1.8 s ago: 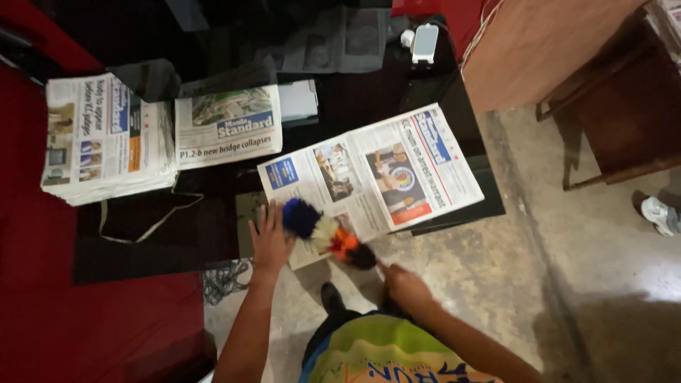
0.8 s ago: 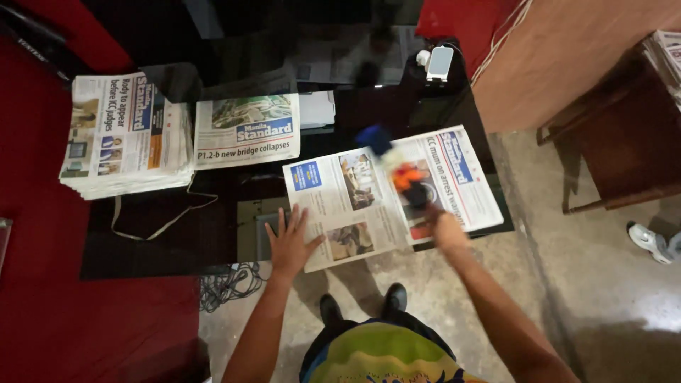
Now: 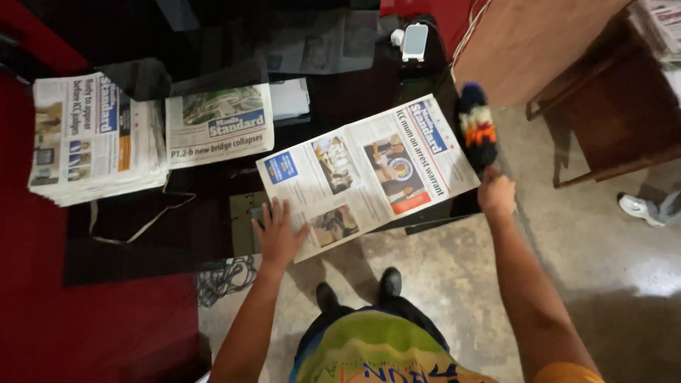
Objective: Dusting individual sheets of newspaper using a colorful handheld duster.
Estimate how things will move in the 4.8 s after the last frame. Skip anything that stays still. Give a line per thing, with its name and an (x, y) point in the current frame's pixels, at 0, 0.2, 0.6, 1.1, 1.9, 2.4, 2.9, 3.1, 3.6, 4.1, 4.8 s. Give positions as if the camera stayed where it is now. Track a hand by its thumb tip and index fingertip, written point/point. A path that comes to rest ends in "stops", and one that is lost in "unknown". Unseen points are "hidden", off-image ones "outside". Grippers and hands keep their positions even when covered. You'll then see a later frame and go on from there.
multicolored duster with red handle: (479, 134) (386, 178) (470, 128) (480, 154) (387, 194) (374, 170) (436, 138) (462, 125) (461, 124) (335, 181) (443, 161)
left hand: (308, 229)/(285, 204) (340, 250)/(325, 217) (342, 251)/(339, 221) (354, 239)/(345, 212) (355, 242)/(347, 213) (359, 245)/(350, 215) (349, 247)/(344, 218) (343, 245)/(339, 223) (343, 238)/(340, 238) (344, 240)/(343, 236) (346, 233)/(343, 232)
right hand: (485, 177)/(484, 178) (430, 211)/(425, 197) (479, 173)/(477, 170) (487, 190)/(486, 196) (428, 223)/(422, 213) (410, 208)/(403, 198) (457, 173)/(452, 167) (468, 168)/(468, 175) (472, 160)/(469, 158) (377, 206)/(369, 199) (467, 198)/(470, 194)

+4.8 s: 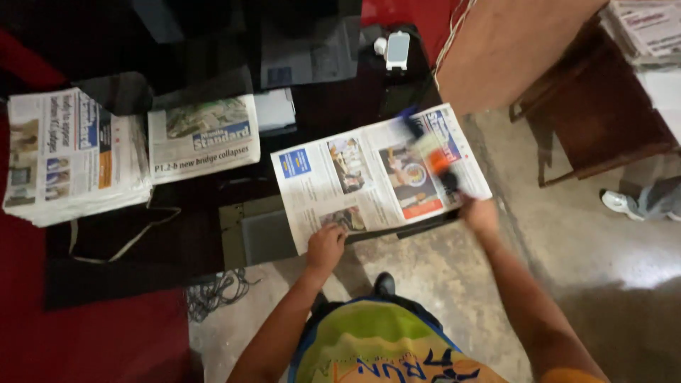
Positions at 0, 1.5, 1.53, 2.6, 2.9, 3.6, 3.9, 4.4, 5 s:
multicolored duster with red handle: (439, 162) (453, 138) (452, 135) (495, 110) (499, 99) (453, 125) (403, 159) (360, 183) (355, 164)
newspaper with 'ICC mum on arrest warrant' front page: (380, 179) (368, 173) (367, 171) (369, 184) (369, 184) (370, 185) (373, 180) (380, 188) (383, 195)
left hand: (345, 234)/(343, 233) (409, 241)/(389, 241) (411, 239)/(389, 240) (329, 183)/(314, 208) (272, 223)/(267, 246) (279, 245)/(266, 249) (375, 229)/(367, 215) (340, 247)/(339, 222) (333, 226)/(336, 198)
right hand: (464, 197)/(466, 193) (439, 163)/(426, 173) (437, 162)/(425, 173) (457, 160)/(469, 147) (470, 150)/(480, 135) (451, 176)/(438, 180) (375, 208)/(371, 208) (380, 197)/(376, 174) (381, 211)/(377, 184)

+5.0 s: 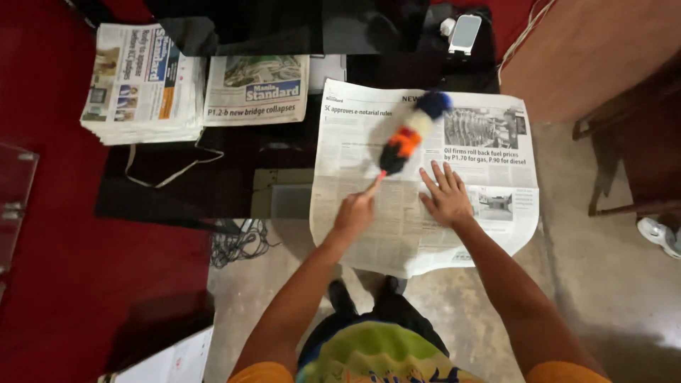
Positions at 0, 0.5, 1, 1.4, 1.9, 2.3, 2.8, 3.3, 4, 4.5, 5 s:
multicolored duster with red handle: (403, 143) (367, 128) (377, 156) (401, 162) (368, 165) (307, 160) (356, 173) (360, 131) (413, 140) (375, 143) (372, 136)
newspaper with 'ICC mum on arrest warrant' front page: (426, 179) (423, 175) (424, 173) (427, 157) (427, 143) (433, 145) (410, 164) (369, 166) (369, 167) (380, 163) (376, 164)
left hand: (369, 200)/(378, 173) (340, 190)/(345, 164) (346, 208)/(354, 185) (361, 219)/(371, 194) (333, 227)/(333, 223) (295, 223)/(292, 205) (328, 237)/(328, 217) (354, 209)/(349, 186) (378, 184)/(363, 160) (374, 171)/(364, 155) (376, 173)/(367, 155)
right hand: (420, 195)/(421, 168) (422, 195)/(430, 171) (429, 177)/(445, 158) (429, 160)/(444, 139) (430, 151)/(447, 128) (432, 153)/(453, 132) (412, 202)/(413, 171) (377, 173)/(374, 156) (439, 189)/(435, 186) (425, 182)/(406, 163) (415, 160)/(412, 159)

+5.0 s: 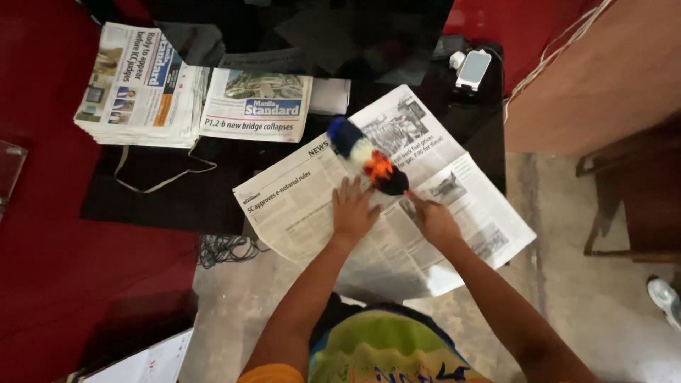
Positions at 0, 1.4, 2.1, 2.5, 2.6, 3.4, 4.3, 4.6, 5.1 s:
multicolored duster with red handle: (379, 168) (461, 229) (577, 203) (494, 206) (529, 200) (463, 180) (440, 156) (462, 169) (458, 160)
newspaper with 'ICC mum on arrest warrant' front page: (381, 200) (396, 196) (402, 200) (416, 202) (412, 204) (423, 224) (425, 199) (427, 204) (436, 197)
left hand: (379, 208)/(372, 188) (403, 202)/(388, 176) (405, 212)/(400, 183) (417, 215)/(425, 184) (418, 217)/(427, 184) (436, 263)/(433, 223) (415, 206)/(417, 187) (445, 273)/(445, 250) (433, 222)/(428, 216)
right hand: (421, 199)/(416, 195) (502, 282)/(492, 264) (582, 265)/(584, 248) (520, 267)/(513, 249) (542, 259)/(539, 245) (465, 242)/(457, 236) (434, 212)/(432, 203) (532, 244)/(559, 235) (552, 242)/(543, 239)

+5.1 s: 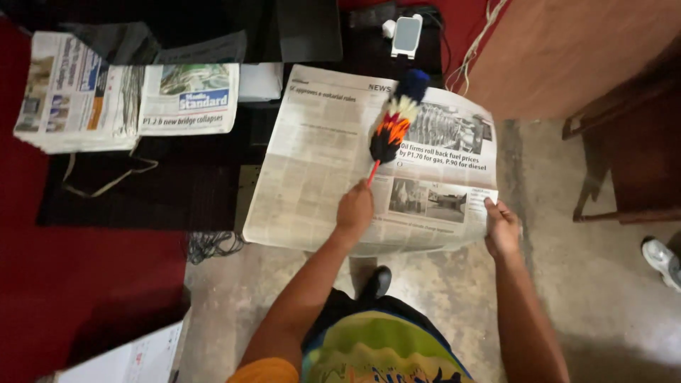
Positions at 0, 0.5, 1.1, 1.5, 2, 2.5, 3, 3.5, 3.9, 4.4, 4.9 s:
multicolored duster with red handle: (392, 128) (256, 168) (198, 142) stops
newspaper with 'ICC mum on arrest warrant' front page: (376, 167) (366, 165) (374, 155) (357, 164) (359, 156) (367, 156) (376, 159) (375, 156) (372, 156) (370, 167) (356, 163)
left hand: (368, 191)/(365, 186) (212, 221)/(208, 221) (373, 286)/(395, 274) (367, 284)/(383, 279) (373, 273)/(386, 271) (406, 257)/(403, 250) (399, 221)/(394, 221) (400, 228)/(398, 223) (397, 226)/(392, 224) (385, 231)/(380, 215) (370, 209)/(373, 204)
right hand: (488, 201)/(481, 199) (484, 193)/(475, 190) (470, 207)/(462, 204) (465, 217)/(453, 214) (448, 212)/(439, 201) (490, 194)/(459, 187) (497, 193)/(463, 184) (482, 187)/(461, 178) (483, 188)/(461, 177) (487, 193)/(468, 190) (453, 198)/(464, 178)

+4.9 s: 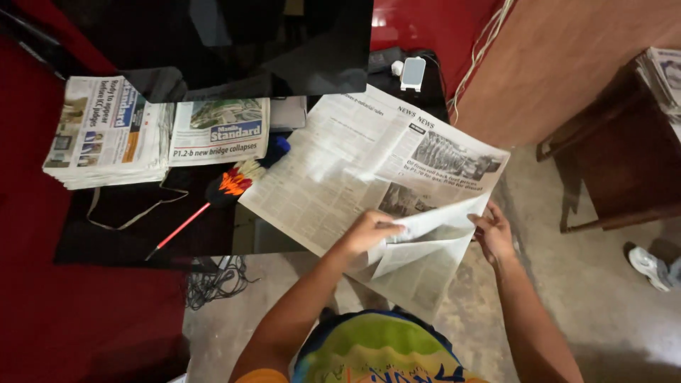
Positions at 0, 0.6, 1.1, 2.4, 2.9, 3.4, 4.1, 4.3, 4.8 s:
multicolored duster with red handle: (234, 183) (234, 183) (234, 183) (338, 176) (348, 128) (375, 152) (279, 172) (337, 176) (279, 200)
newspaper with 'ICC mum on arrest warrant' front page: (378, 191) (416, 202) (403, 190) (403, 179) (406, 184) (409, 180) (385, 169) stops
left hand: (400, 233)/(401, 228) (320, 193)/(316, 197) (216, 224)/(206, 212) (305, 248)/(304, 231) (329, 190)/(334, 169) (344, 216)/(343, 213) (273, 232)/(275, 237) (305, 249)/(312, 232) (269, 277)/(271, 270)
right hand: (472, 216)/(478, 197) (513, 226)/(510, 210) (503, 211)/(503, 199) (376, 210)/(377, 181) (378, 211)/(380, 183) (379, 206)/(382, 179) (396, 187)/(396, 166) stops

